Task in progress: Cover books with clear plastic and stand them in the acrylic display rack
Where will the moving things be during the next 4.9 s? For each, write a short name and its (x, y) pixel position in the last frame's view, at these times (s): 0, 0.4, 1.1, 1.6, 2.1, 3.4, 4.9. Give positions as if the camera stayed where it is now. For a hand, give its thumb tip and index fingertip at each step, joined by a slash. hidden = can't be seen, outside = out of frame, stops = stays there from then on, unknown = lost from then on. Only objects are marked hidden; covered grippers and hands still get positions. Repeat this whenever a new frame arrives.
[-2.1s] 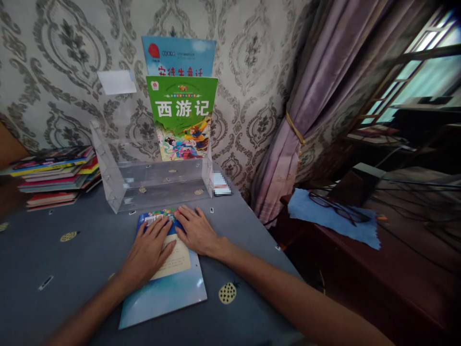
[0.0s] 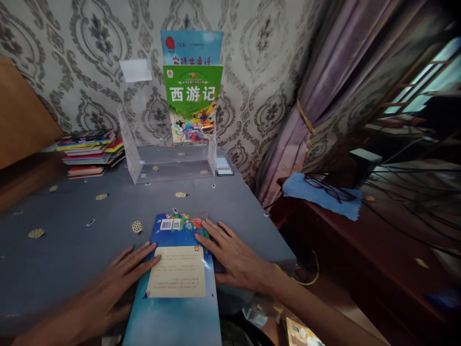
blue carp storybook: (177, 274) (171, 251) (175, 165) (177, 160) (176, 160) (176, 160) (181, 161)
left hand: (139, 293)/(155, 259) (144, 248)/(156, 226) (171, 179)/(165, 167) (176, 175)/(170, 165) (176, 177)/(170, 167) stops
right hand: (205, 279)/(194, 236) (202, 234)/(192, 218) (199, 186)/(196, 179) stops

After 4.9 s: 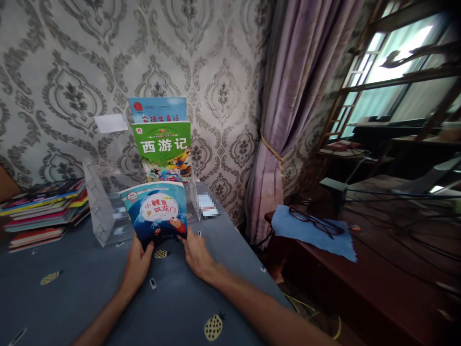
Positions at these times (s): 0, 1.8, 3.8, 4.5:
blue carp storybook: (157, 211) (146, 216) (150, 199) (162, 159)

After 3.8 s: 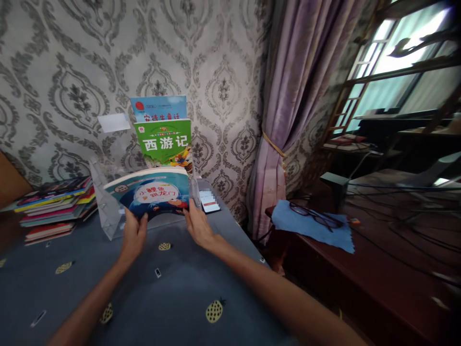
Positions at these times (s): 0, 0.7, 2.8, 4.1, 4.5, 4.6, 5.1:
blue carp storybook: (153, 195) (164, 157) (168, 140) (166, 152) stops
right hand: (185, 210)/(180, 204) (189, 171)/(187, 164) (187, 158)/(185, 153) (192, 155)/(189, 150) (190, 154)/(189, 142) (188, 157)/(186, 145) (188, 159)/(185, 146)

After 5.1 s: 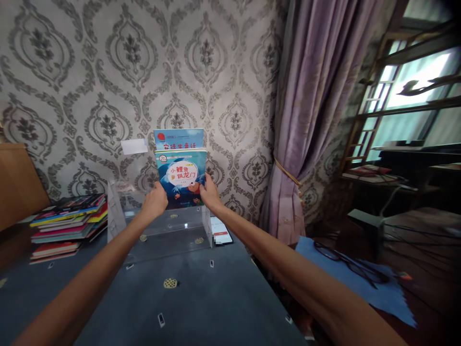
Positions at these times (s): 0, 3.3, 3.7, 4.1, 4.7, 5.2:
left hand: (162, 194)/(161, 189) (167, 176)/(164, 167) (160, 190)/(155, 175) (155, 273)/(164, 262) (113, 280)/(121, 279) (86, 206)/(80, 200)
right hand: (200, 185)/(198, 172) (207, 152)/(198, 157) unknown

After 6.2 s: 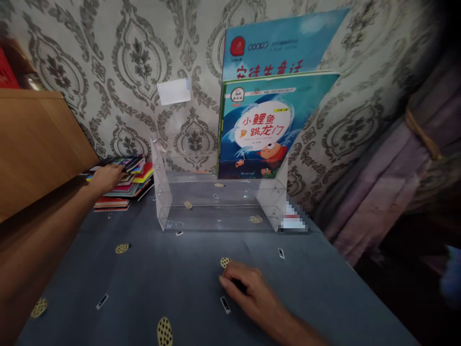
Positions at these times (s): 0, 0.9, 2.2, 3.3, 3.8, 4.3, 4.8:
small black glossy book: (117, 166) (103, 240) (119, 276) (236, 330) (236, 324) (234, 318) (233, 324)
left hand: (127, 174)/(123, 172) (115, 251)/(125, 241) (116, 258)/(117, 238) (215, 272)/(218, 259) (214, 270)/(218, 259) (207, 264)/(210, 255) (229, 258)/(235, 251)

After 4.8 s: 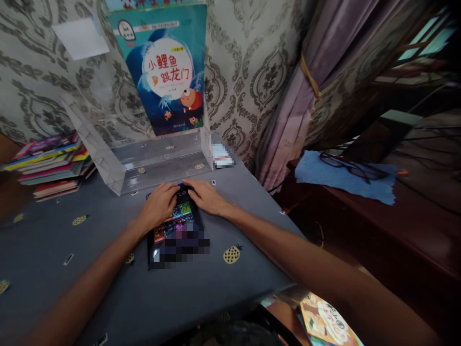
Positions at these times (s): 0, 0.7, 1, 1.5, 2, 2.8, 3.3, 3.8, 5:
small black glossy book: (174, 226) (175, 226) (175, 225) (175, 226) (175, 227) (174, 219) (174, 220) (174, 223) (164, 212)
left hand: (175, 195)/(182, 190) (180, 196)/(191, 192) (180, 197)/(191, 193) (181, 199)/(192, 197) (182, 206)/(194, 203) (201, 242)/(204, 244) (207, 258)/(211, 257) (160, 199)/(166, 196) (187, 209)/(194, 199)
right hand: (188, 191)/(179, 182) (191, 187)/(180, 181) (191, 188)/(181, 182) (191, 187)/(181, 183) (190, 187)/(181, 184) (189, 191)/(179, 188) (189, 194)/(180, 191) (188, 195)/(180, 191) (199, 227)/(196, 223)

